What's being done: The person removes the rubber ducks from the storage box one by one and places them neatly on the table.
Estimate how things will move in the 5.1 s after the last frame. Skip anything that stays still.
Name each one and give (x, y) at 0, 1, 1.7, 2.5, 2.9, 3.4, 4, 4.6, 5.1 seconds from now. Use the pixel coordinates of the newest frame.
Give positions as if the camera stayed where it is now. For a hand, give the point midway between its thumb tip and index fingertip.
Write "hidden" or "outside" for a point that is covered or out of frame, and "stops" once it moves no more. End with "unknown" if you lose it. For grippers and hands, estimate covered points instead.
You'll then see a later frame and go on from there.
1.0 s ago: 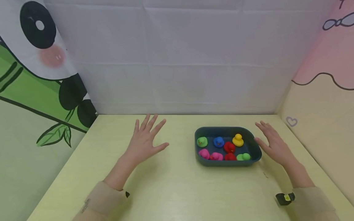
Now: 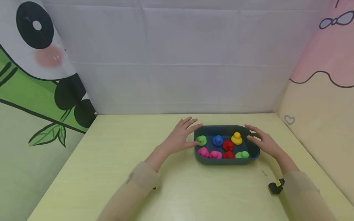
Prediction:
green rubber duck: (201, 141) (202, 140) (203, 141) (205, 131) (204, 129) (198, 126) (188, 119) (183, 116) (180, 117)
left hand: (195, 134) (199, 138) (199, 139) (201, 131) (200, 129) (196, 125) (185, 119) (179, 115) (175, 116)

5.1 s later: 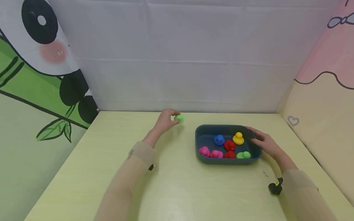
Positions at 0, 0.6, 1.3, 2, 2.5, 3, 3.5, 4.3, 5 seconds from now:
left hand: (175, 117) (175, 121) (175, 122) (177, 116) (185, 120) (193, 131) (199, 140) (201, 148) (200, 151)

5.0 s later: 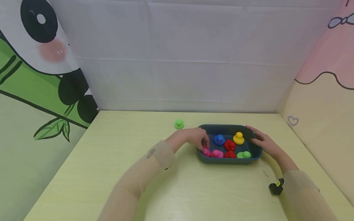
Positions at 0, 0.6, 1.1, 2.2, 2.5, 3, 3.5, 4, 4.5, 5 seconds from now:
pink rubber duck: (206, 152) (207, 151) (207, 149) (207, 139) (203, 136) (195, 131) (184, 123) (174, 121) (170, 120) (169, 123)
left hand: (201, 151) (201, 149) (202, 147) (202, 140) (198, 137) (188, 131) (177, 124) (169, 122) (165, 120) (166, 123)

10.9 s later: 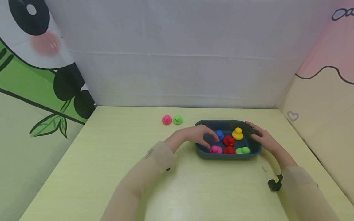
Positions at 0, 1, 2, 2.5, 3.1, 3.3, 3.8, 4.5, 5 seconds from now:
pink rubber duck: (216, 150) (217, 150) (214, 144) (211, 141) (210, 140) (209, 140) (198, 133) (175, 120) (160, 115)
left hand: (209, 144) (210, 148) (208, 142) (205, 138) (205, 138) (203, 138) (192, 132) (169, 119) (155, 113)

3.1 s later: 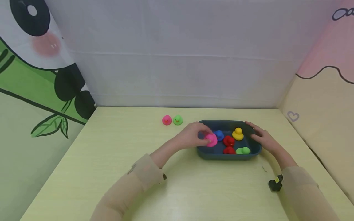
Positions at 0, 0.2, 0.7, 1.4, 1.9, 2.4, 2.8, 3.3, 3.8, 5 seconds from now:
pink rubber duck: (211, 141) (209, 140) (199, 133) (176, 120) (161, 116) (156, 113) (155, 114) (157, 115) (156, 119) (156, 120)
left hand: (206, 138) (204, 138) (193, 132) (169, 119) (155, 113) (151, 112) stops

